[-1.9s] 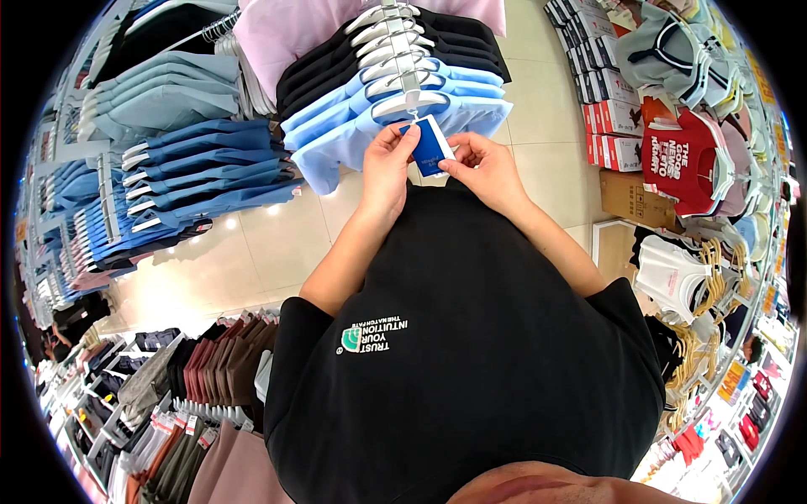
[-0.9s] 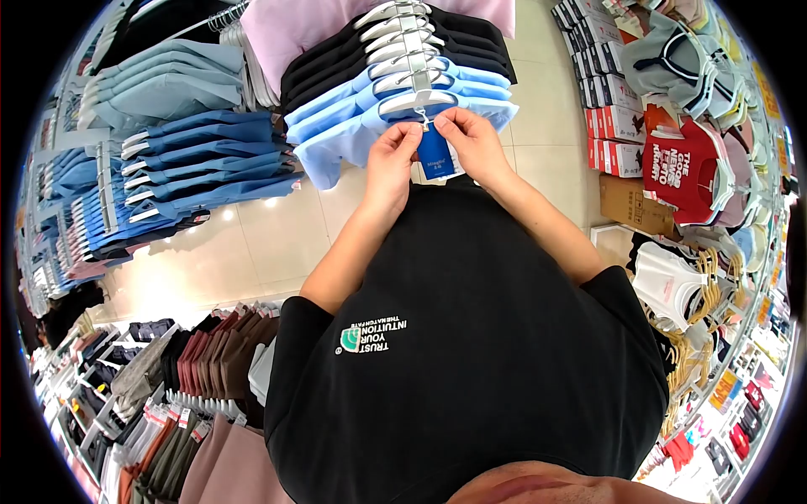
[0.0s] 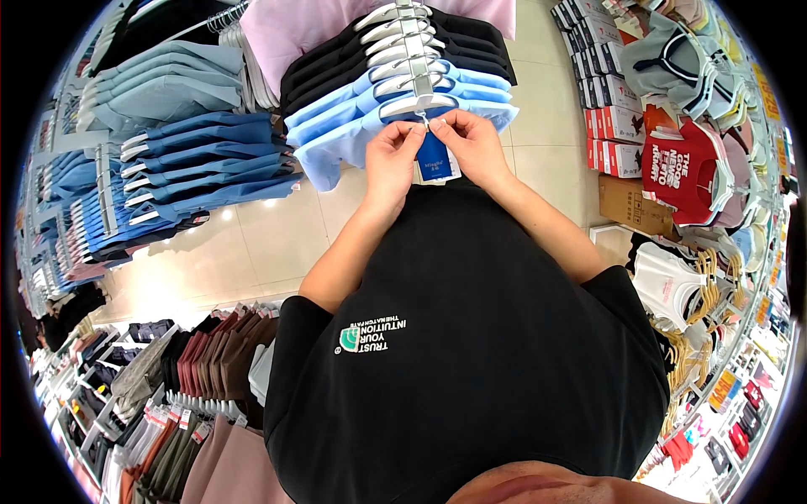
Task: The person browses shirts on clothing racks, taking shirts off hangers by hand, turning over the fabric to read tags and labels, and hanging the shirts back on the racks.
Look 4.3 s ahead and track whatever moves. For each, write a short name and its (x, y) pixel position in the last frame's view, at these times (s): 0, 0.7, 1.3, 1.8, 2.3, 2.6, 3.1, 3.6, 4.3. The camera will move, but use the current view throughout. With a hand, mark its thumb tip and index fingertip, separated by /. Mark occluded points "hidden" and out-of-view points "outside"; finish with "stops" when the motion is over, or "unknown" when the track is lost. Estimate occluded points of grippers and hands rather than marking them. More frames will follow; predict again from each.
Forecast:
blue and white hang tags: (434, 155) (434, 154) (433, 136) (437, 134) (437, 135) (439, 135) (439, 146) (443, 149) (449, 136)
left hand: (422, 126)/(425, 131) (415, 126)/(423, 132) (401, 124)/(411, 124) (406, 127)/(414, 127) (406, 127)/(415, 129) (409, 128)/(415, 127) (414, 127)/(429, 121) (410, 126)/(436, 121) (527, 333)/(543, 344)
right hand: (433, 124)/(431, 130) (437, 121)/(432, 129) (443, 155)/(440, 146) (450, 151)/(447, 143) (450, 152)/(450, 144) (451, 153)/(453, 146) (457, 164)/(456, 155) (464, 171)/(457, 161) (472, 148)/(468, 140)

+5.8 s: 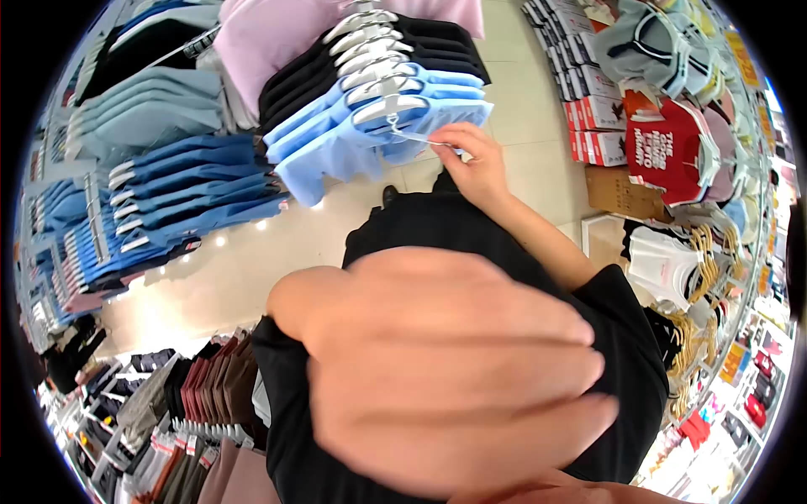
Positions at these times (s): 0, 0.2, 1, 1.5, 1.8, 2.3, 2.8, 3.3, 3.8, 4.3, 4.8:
blue and white hang tags: (422, 139) (418, 142) (413, 138) (410, 138) (421, 119) (430, 125) (422, 128) (401, 159) (410, 152) (423, 146) (414, 138)
left hand: (540, 448)/(572, 426) (579, 485)/(582, 476) (401, 164)/(393, 177) (372, 230)/(365, 226) (406, 246)/(407, 250) (398, 278)/(388, 289) (383, 216)/(384, 220) (366, 132)/(403, 125) (379, 120)/(416, 116) (396, 132)/(426, 128) (393, 125)/(416, 120)
right hand: (439, 146)/(435, 138) (432, 147)/(430, 141) (428, 149)/(427, 140) (428, 144)/(426, 137) (439, 122)/(434, 113) (449, 123)/(443, 102) (442, 124)/(436, 112) (412, 191)/(407, 179) (422, 180)/(430, 161) (437, 166)/(433, 161) (434, 151)/(422, 158)

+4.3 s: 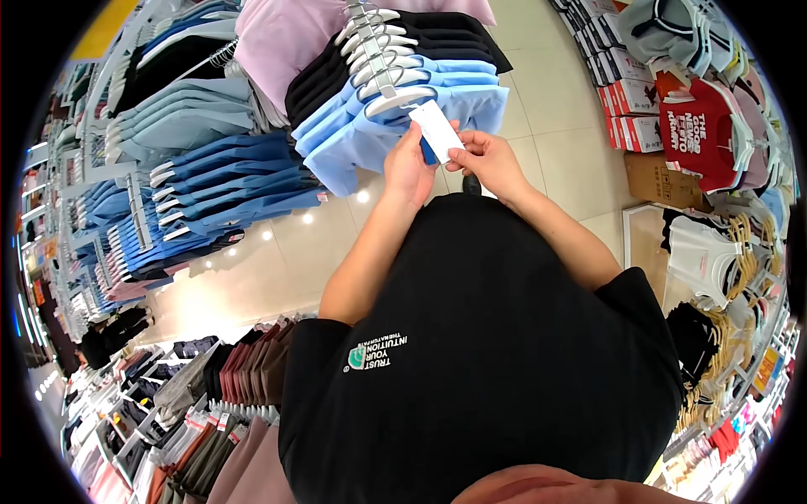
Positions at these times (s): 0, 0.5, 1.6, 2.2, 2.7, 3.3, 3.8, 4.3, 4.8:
blue and white hang tags: (436, 132) (427, 126) (420, 130) (421, 132) (424, 138) (429, 143) (429, 142) (416, 138) (414, 137)
left hand: (408, 121)/(438, 115) (405, 115)/(428, 109) (395, 115)/(425, 111) (393, 114)/(426, 110) (397, 118)/(433, 116) (401, 123)/(436, 118) (400, 120)/(435, 114) (389, 116)/(429, 111) (386, 114)/(430, 109)
right hand: (450, 151)/(447, 146) (446, 136)/(437, 145) (440, 141)/(434, 148) (439, 143)/(434, 149) (443, 149)/(438, 155) (448, 155)/(442, 157) (448, 153)/(442, 152) (456, 146)/(449, 140) (556, 443)/(544, 461)

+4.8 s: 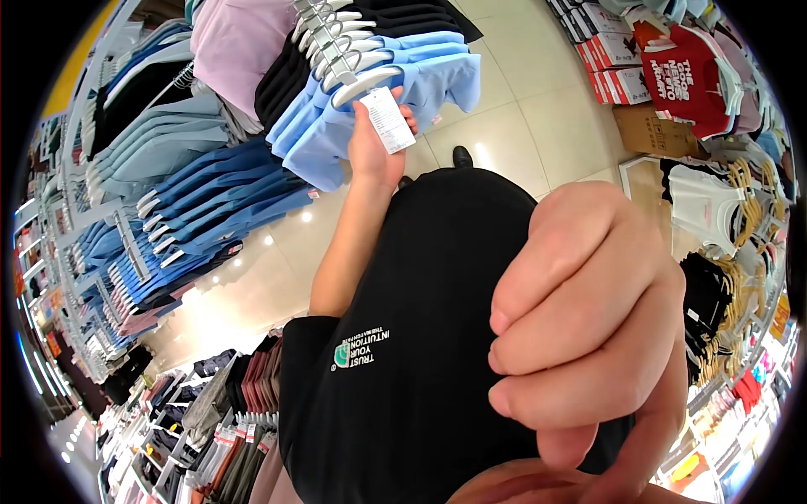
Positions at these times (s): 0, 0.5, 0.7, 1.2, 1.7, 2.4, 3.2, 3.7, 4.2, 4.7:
left hand: (354, 102)/(399, 89) (358, 102)/(402, 91) (354, 102)/(401, 90) (353, 104)/(399, 91) (370, 102)/(402, 84) stops
right hand: (551, 452)/(537, 473) (523, 389)/(519, 407) (511, 299)/(534, 277) (451, 110)/(443, 95) (416, 147)/(399, 110) (433, 99)/(426, 83) (418, 141)/(411, 113) (417, 149)/(405, 108) stops

